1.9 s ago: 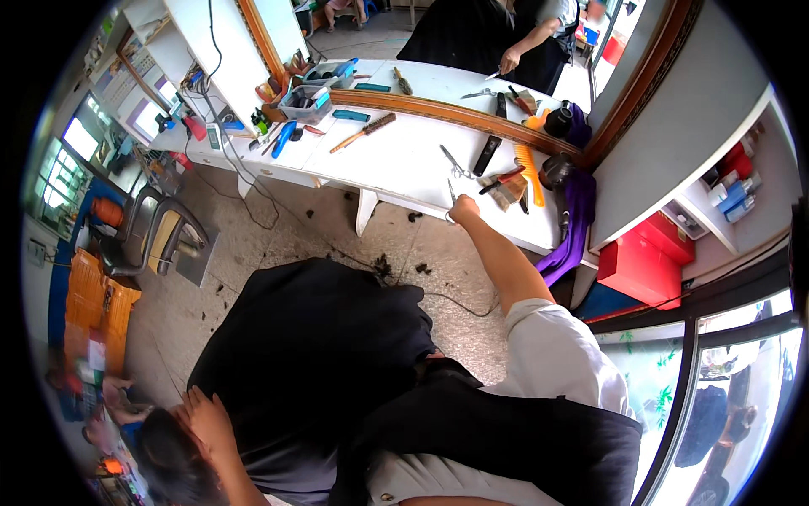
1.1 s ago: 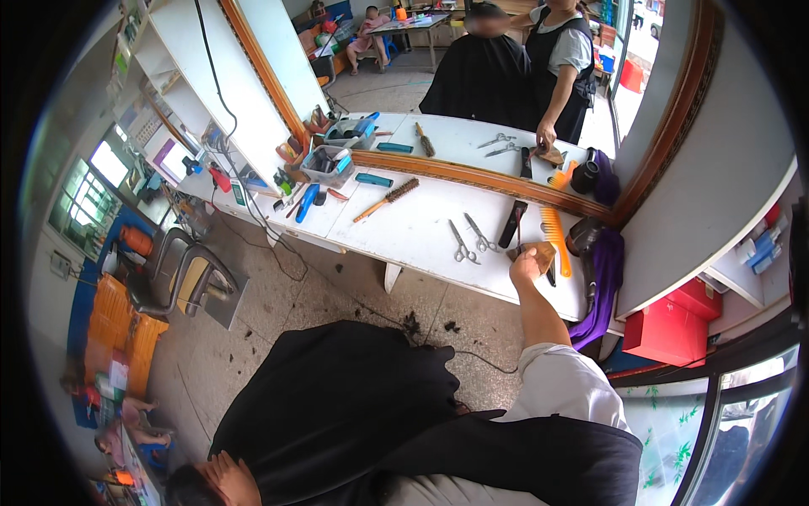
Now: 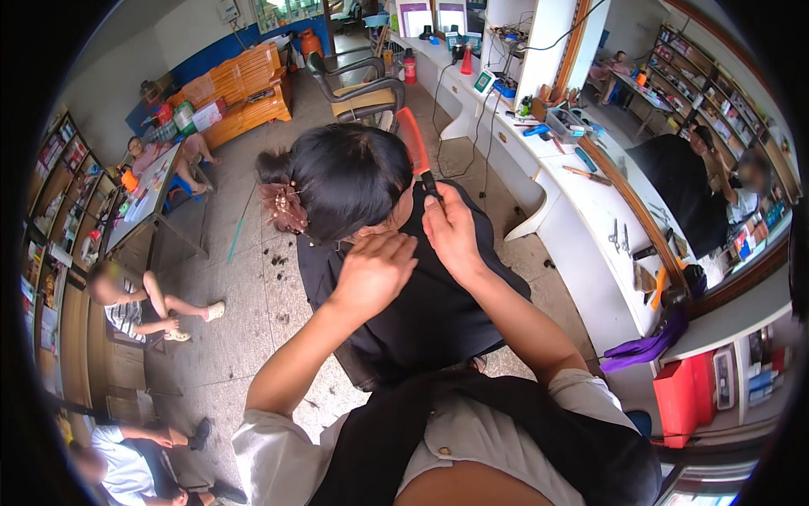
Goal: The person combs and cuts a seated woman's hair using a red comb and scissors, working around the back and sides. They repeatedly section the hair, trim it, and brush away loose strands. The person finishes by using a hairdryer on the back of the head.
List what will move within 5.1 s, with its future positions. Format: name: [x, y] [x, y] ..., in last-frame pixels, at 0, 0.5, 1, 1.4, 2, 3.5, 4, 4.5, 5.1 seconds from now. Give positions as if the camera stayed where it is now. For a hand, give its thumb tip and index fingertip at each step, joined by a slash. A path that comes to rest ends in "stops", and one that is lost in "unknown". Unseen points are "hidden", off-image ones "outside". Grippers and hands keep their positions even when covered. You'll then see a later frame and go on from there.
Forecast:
red comb with black handle: [416, 149] [415, 171] [426, 146] [397, 199] [455, 130] [438, 157] [468, 142] [490, 142] [410, 157]
left hand: [411, 263]/[411, 240] [352, 204]/[355, 181] [329, 189]/[332, 167] [313, 194]/[314, 172] [323, 170]/[324, 144] [344, 162]/[334, 129] unknown
right hand: [430, 198]/[426, 191] [422, 221]/[417, 218] [445, 184]/[442, 174] [436, 195]/[430, 187] [457, 190]/[458, 177] [454, 174]/[448, 185] [451, 189]/[452, 186] [478, 189]/[482, 176] [444, 150]/[437, 141]

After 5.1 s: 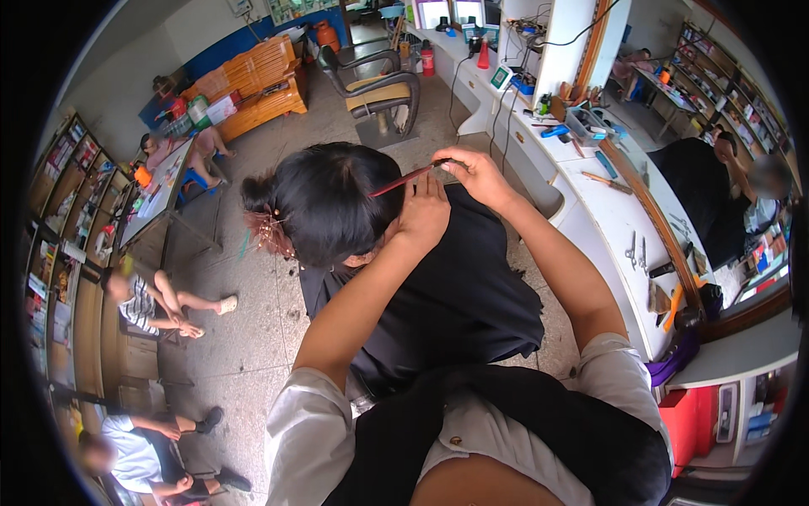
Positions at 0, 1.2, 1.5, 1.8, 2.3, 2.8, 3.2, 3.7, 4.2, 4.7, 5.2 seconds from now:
red comb with black handle: [403, 180] [380, 198] [392, 191] [360, 186] [365, 171] [368, 197] [334, 178] [362, 168] [366, 206] [384, 191] [362, 196]
left hand: [438, 203]/[434, 180] [419, 218]/[407, 190] [418, 221]/[408, 192] [419, 219]/[408, 191] [420, 220]/[408, 193] stops
right hand: [444, 166]/[437, 156] [405, 161]/[396, 157] [407, 156]/[400, 153] [382, 151]/[374, 147] [381, 148]/[375, 141] [381, 166]/[374, 162] [355, 154]/[348, 149] [382, 156]/[374, 150] [395, 170]/[383, 167] [401, 158]/[391, 151] [385, 166]/[372, 162]

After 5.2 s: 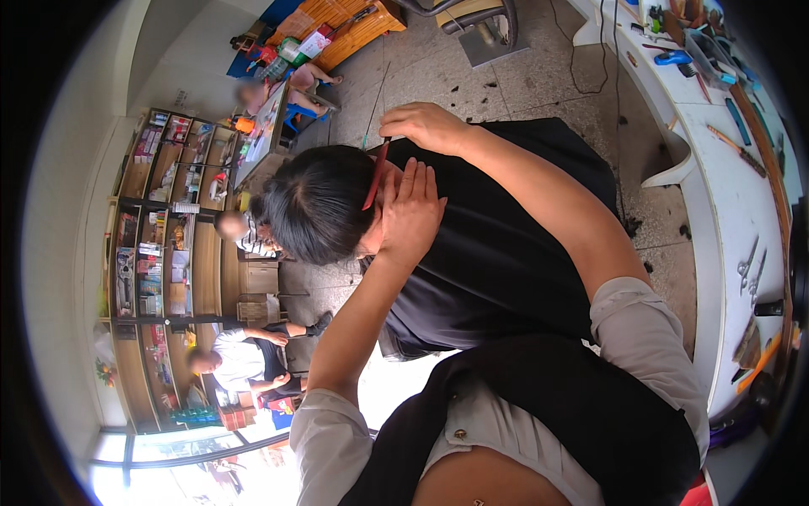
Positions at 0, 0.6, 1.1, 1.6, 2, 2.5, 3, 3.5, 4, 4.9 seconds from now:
red comb with black handle: [377, 175] [356, 194] [383, 228] [378, 203] [370, 204] [364, 223] [384, 241] [389, 238] [395, 277] [419, 236]
left hand: [441, 198]/[428, 170] [442, 198]/[427, 168] [444, 200]/[427, 176] [443, 196]/[428, 165] [446, 196]/[430, 166] [456, 200]/[446, 180] [479, 241]/[479, 215] [446, 317]/[456, 302] [350, 271]/[349, 256] [301, 189]/[289, 163]
right hand: [404, 132]/[385, 133] [400, 138]/[381, 137] [421, 173]/[403, 172] [416, 152]/[396, 151] [420, 151]/[396, 151] [428, 180]/[400, 175] [439, 218]/[415, 206] [437, 243]/[422, 232] [440, 281]/[426, 269] [438, 298]/[444, 275]

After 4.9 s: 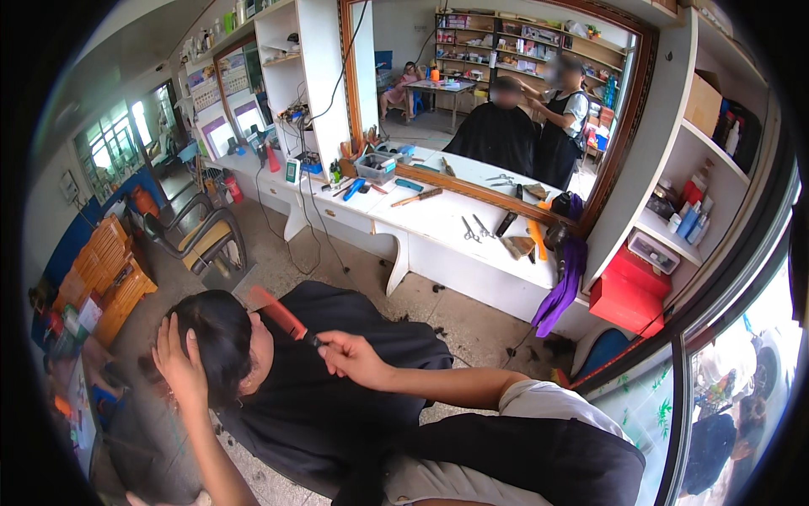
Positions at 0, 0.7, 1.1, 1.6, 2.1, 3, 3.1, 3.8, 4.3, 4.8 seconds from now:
red comb with black handle: [284, 319] [290, 317] [293, 304] [281, 304] [296, 348] [271, 271] [269, 273] [291, 294] [339, 357] [294, 303]
left hand: [187, 333]/[170, 316] [119, 392]/[118, 373] [143, 298]/[164, 285] [199, 266]/[224, 263] [229, 272]/[255, 286] [216, 258]/[235, 267] [215, 258]/[234, 266] [226, 269]/[246, 274] [217, 283]/[233, 291] [217, 280]/[229, 291]
right hand: [321, 351]/[313, 340] [314, 363]/[320, 337] [319, 348]/[326, 326] [297, 360]/[307, 341] [304, 376]/[310, 361] [296, 303]/[299, 292] [294, 300]/[296, 290] [316, 318]/[319, 314] [354, 409]/[354, 398] [315, 358]/[322, 344]

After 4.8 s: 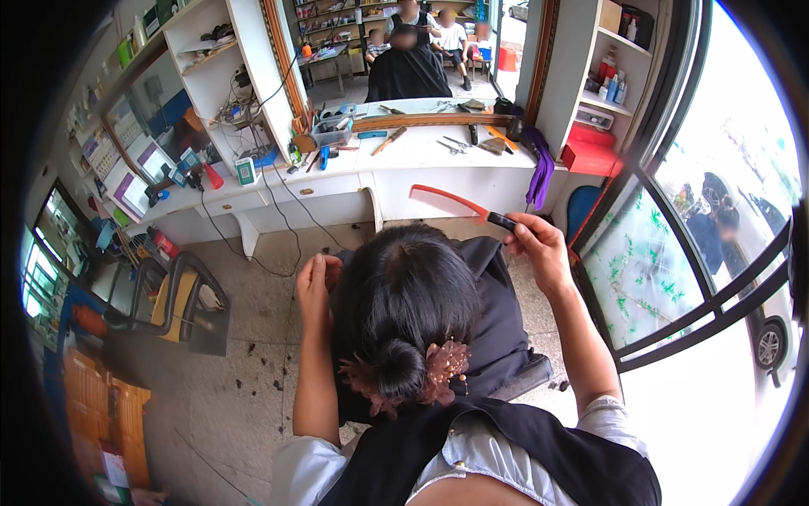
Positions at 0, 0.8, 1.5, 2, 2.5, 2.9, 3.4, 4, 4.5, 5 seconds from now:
red comb with black handle: [459, 205] [434, 224] [494, 255] [485, 284] [495, 324] [496, 326] [525, 295] [631, 277] [575, 236] [486, 172]
left hand: [318, 255]/[336, 261] [351, 223]/[385, 222] [349, 239]/[366, 246] [349, 269]/[352, 268] [351, 292]/[356, 287] [353, 284]/[359, 279] [262, 359]/[275, 378] [577, 304]/[565, 281] [590, 244]/[597, 252] [501, 182]/[507, 185]
right hand: [519, 227]/[510, 218] [484, 234]/[476, 225] [536, 298]/[525, 292] [520, 329]/[509, 325] [520, 350]/[510, 347] [515, 347]/[505, 345] [534, 344]/[525, 340] [622, 317]/[619, 316] [611, 302]/[602, 303] [592, 243]/[587, 245]

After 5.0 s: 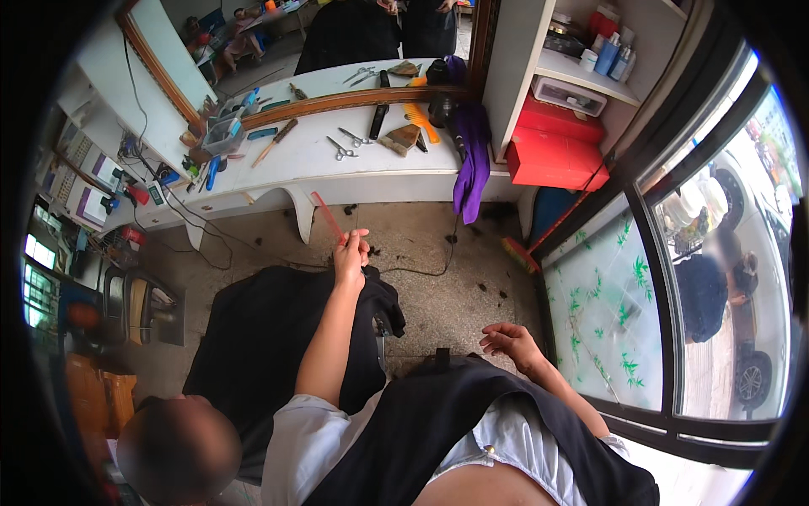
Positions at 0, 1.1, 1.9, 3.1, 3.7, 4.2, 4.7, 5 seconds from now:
red comb with black handle: [330, 219] [357, 140] [481, 220] [192, 405] [198, 399] [189, 377] [188, 410] [190, 403]
silver thinning scissors: [355, 138] [353, 147] [486, 208] [245, 419] [223, 383] [220, 378] [211, 412] [212, 410]
left hand: [355, 230]/[366, 233] [351, 153]/[349, 156] [489, 220]/[482, 222] [201, 467]/[195, 457] [171, 430]/[162, 415] [168, 419]/[162, 411] [129, 409]/[131, 404] [173, 423]/[177, 427]
right hand: [492, 335]/[485, 333] [519, 271]/[517, 272] [493, 224]/[486, 232] [238, 413]/[237, 410] [231, 387]/[233, 391] [222, 382]/[223, 387] [219, 405]/[224, 421] [222, 401]/[226, 416]

